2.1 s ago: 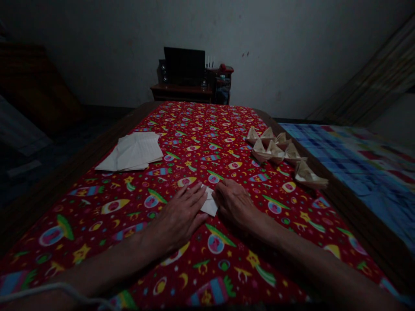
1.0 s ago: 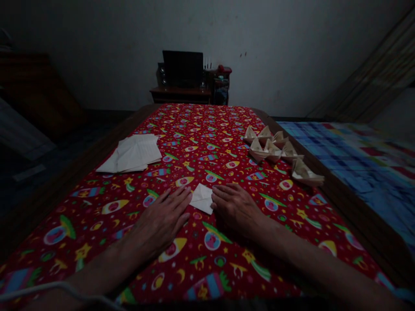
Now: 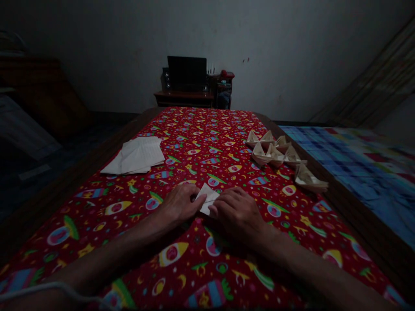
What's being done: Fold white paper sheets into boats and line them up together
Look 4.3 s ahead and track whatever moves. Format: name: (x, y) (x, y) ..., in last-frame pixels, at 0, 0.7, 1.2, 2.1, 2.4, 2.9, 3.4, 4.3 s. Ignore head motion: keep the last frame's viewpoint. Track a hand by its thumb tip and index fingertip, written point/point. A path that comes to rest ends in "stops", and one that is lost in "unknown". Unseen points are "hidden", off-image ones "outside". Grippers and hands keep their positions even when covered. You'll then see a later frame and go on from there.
left hand: (205, 194)/(199, 205) (206, 196)/(208, 180) (202, 201)/(209, 197) (202, 199)/(204, 201) (201, 204)/(203, 203) (198, 193)/(194, 199) (199, 195)/(192, 199) (199, 199)/(212, 189)
right hand: (212, 207)/(214, 208) (217, 188)/(213, 194) (216, 204)/(213, 207) (213, 214)/(208, 208) (215, 201)/(213, 204) (215, 189)/(218, 194) (213, 189)/(217, 192) (214, 191)/(214, 189)

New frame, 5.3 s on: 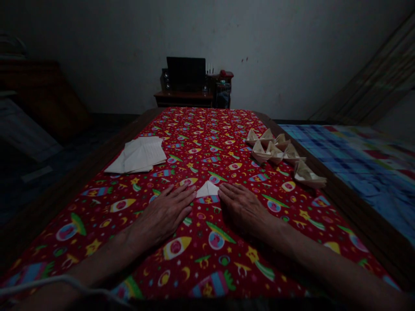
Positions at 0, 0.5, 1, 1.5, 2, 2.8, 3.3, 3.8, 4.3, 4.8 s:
left hand: (190, 209)/(199, 196) (200, 187)/(201, 190) (204, 188)/(206, 172) (197, 193)/(208, 178) (199, 199)/(207, 193) (206, 222)/(213, 202) (204, 215)/(208, 196) (204, 212)/(208, 192) (201, 214)/(209, 199) (198, 193)/(201, 192)
right hand: (225, 205)/(217, 196) (213, 195)/(211, 194) (211, 191)/(209, 194) (211, 193)/(208, 192) (214, 196)/(208, 189) (216, 200)/(208, 193) (216, 198)/(205, 191) (214, 198)/(208, 193) (216, 201)/(206, 195) (220, 206)/(216, 211)

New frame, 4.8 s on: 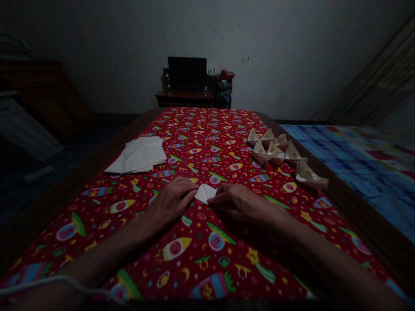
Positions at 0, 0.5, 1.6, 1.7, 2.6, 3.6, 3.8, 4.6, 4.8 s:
left hand: (198, 193)/(201, 193) (206, 187)/(205, 191) (207, 187)/(207, 190) (206, 187)/(207, 192) (187, 183)/(187, 185) (187, 183)/(189, 187) (202, 189)/(201, 182) (203, 199)/(199, 195) (201, 198)/(200, 197)
right hand: (220, 207)/(216, 211) (215, 186)/(215, 181) (214, 189)/(213, 192) (213, 189)/(213, 193) (227, 179)/(225, 181) (214, 187)/(218, 193) (214, 187)/(218, 193) (212, 198)/(210, 185) (212, 199)/(207, 188)

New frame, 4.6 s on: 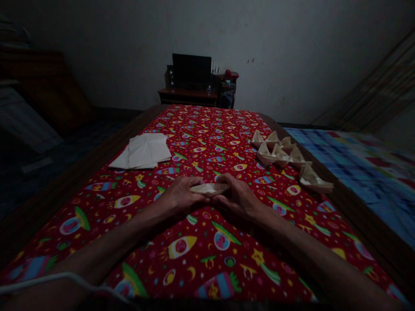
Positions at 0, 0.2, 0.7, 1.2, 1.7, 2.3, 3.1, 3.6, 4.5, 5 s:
white folded paper boat: (209, 189) (210, 191) (209, 191) (208, 193) (214, 196) (210, 198) (218, 199) (215, 199) stops
left hand: (208, 198)/(205, 194) (207, 197)/(205, 196) (206, 196)/(206, 197) (207, 190)/(209, 189) (212, 202)/(219, 188) (211, 202)/(219, 194) (211, 219)/(222, 203) (195, 216)/(209, 201) (202, 198)/(199, 198) (203, 193)/(195, 200)
right hand: (218, 198)/(216, 185) (218, 198)/(212, 187) (216, 199)/(213, 196) (219, 196)/(216, 187) (224, 188)/(222, 192) (219, 202)/(215, 200) (226, 210)/(222, 209) (228, 216)/(225, 214) (228, 201)/(228, 197) (231, 201)/(232, 203)

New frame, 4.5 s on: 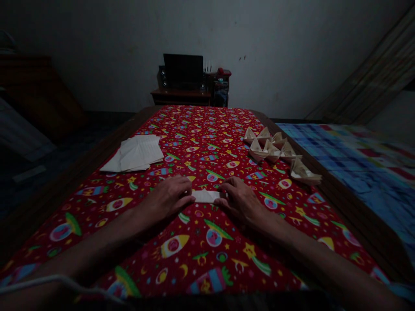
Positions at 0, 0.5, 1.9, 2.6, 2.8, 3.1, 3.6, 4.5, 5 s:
white folded paper boat: (206, 197) (207, 196) (208, 200) (256, 170) (278, 169) (280, 171) (282, 176) stops
left hand: (194, 197)/(192, 197) (195, 192)/(188, 200) (200, 196)/(198, 200) (197, 191)/(202, 188) (196, 191)/(203, 192) (195, 191)/(203, 193) (195, 192)/(203, 194) (195, 193)/(204, 195) (167, 166)/(172, 164)
right hand: (220, 198)/(221, 194) (223, 198)/(224, 200) (219, 198)/(219, 202) (268, 176)/(270, 180) (289, 173)/(291, 178) (291, 176)/(292, 183) (290, 178)/(291, 183) (273, 187)/(277, 197) (243, 213)/(243, 220)

